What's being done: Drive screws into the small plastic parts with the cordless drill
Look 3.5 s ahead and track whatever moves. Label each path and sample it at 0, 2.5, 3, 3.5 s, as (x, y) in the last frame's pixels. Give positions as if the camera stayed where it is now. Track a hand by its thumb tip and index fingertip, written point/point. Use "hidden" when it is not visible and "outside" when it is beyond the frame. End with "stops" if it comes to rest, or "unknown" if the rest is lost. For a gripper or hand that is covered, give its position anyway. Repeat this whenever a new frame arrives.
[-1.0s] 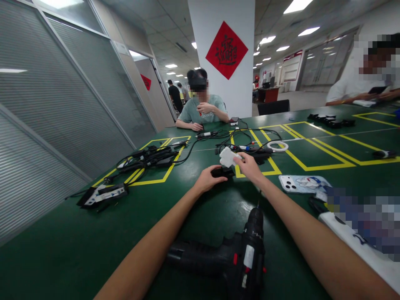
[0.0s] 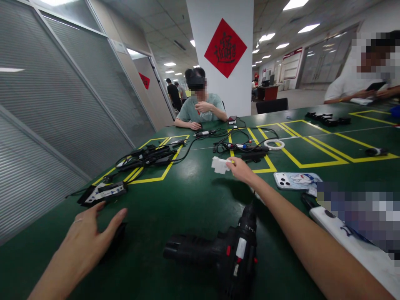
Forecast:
flat white piece: (220, 165) hidden hidden (81, 233)
right hand: (228, 163)/(225, 163) (244, 163)/(240, 164) unknown

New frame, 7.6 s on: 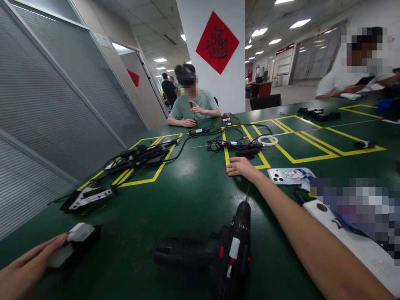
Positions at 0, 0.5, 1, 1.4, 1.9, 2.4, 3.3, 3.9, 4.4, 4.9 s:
small black plastic part with white label: hidden hidden (169, 191) (221, 170) (222, 176) (225, 174) (227, 174) (226, 175) (225, 174) (222, 172)

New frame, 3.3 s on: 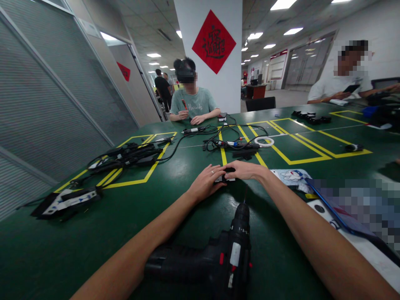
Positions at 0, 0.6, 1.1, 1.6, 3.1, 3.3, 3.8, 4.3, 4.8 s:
black cordless drill: (225, 259) (225, 259) (225, 259) (225, 259) (298, 219) (291, 213) (290, 204) (289, 208) (288, 208)
left hand: (224, 185)/(227, 174) (225, 184)/(227, 174) (222, 183)/(227, 170) (201, 228)/(210, 206) (228, 192)/(230, 179) (227, 186)/(226, 166) (224, 182)/(224, 165) (226, 183)/(228, 172) (224, 182)/(228, 171)
right hand: (227, 179)/(220, 172) (228, 182)/(221, 174) (225, 181)/(220, 171) (223, 180)/(220, 165) (271, 225)/(264, 206) (269, 211)/(257, 201) (268, 204)/(260, 197) (265, 212)/(257, 203) (266, 212)/(259, 190)

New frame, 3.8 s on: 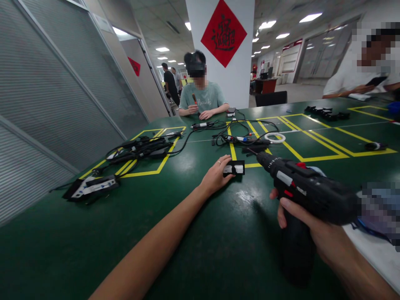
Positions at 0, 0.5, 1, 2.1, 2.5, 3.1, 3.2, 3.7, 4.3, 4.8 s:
black cordless drill: (303, 200) (302, 204) (301, 204) (293, 210) (292, 209) (290, 208) (289, 208) (284, 208) (278, 206) (274, 203)
left hand: (234, 176)/(234, 160) (236, 177)/(238, 166) (233, 176)/(238, 166) (232, 168)/(237, 164) (234, 168)/(237, 165) (234, 170)/(237, 165) (233, 171)/(237, 165) (232, 172)/(238, 166) (230, 173)/(234, 166) (228, 172)/(232, 166)
right hand: (283, 198)/(273, 191) (280, 205)/(270, 196) (280, 205)/(272, 185) (272, 217)/(264, 214) (273, 214)/(266, 215) (271, 212)/(265, 219) (269, 212)/(264, 219) (267, 214)/(265, 221) (264, 213)/(260, 217) (262, 211)/(272, 234)

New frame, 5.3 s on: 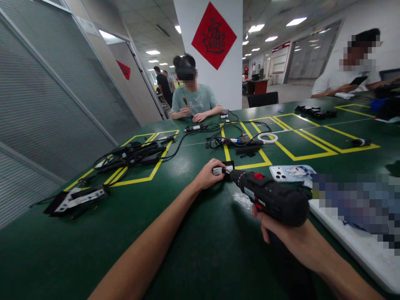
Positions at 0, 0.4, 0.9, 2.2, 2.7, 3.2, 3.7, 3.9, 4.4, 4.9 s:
black cordless drill: (273, 203) (271, 203) (258, 194) (262, 189) stops
small black plastic part with white label: (224, 168) (225, 168) (222, 162) stops
left hand: (223, 175)/(227, 169) (224, 174)/(227, 168) (222, 169)/(225, 162) (220, 169)/(222, 163) (222, 167)/(223, 162) stops
right hand: (258, 212)/(256, 219) (257, 213)/(262, 234) (246, 204)/(246, 210) (251, 204)/(249, 204) stops

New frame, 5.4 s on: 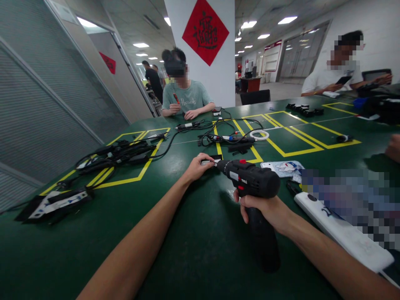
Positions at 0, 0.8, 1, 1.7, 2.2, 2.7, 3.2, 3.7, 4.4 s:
right hand: (242, 203)/(239, 202) (236, 202)/(234, 203) stops

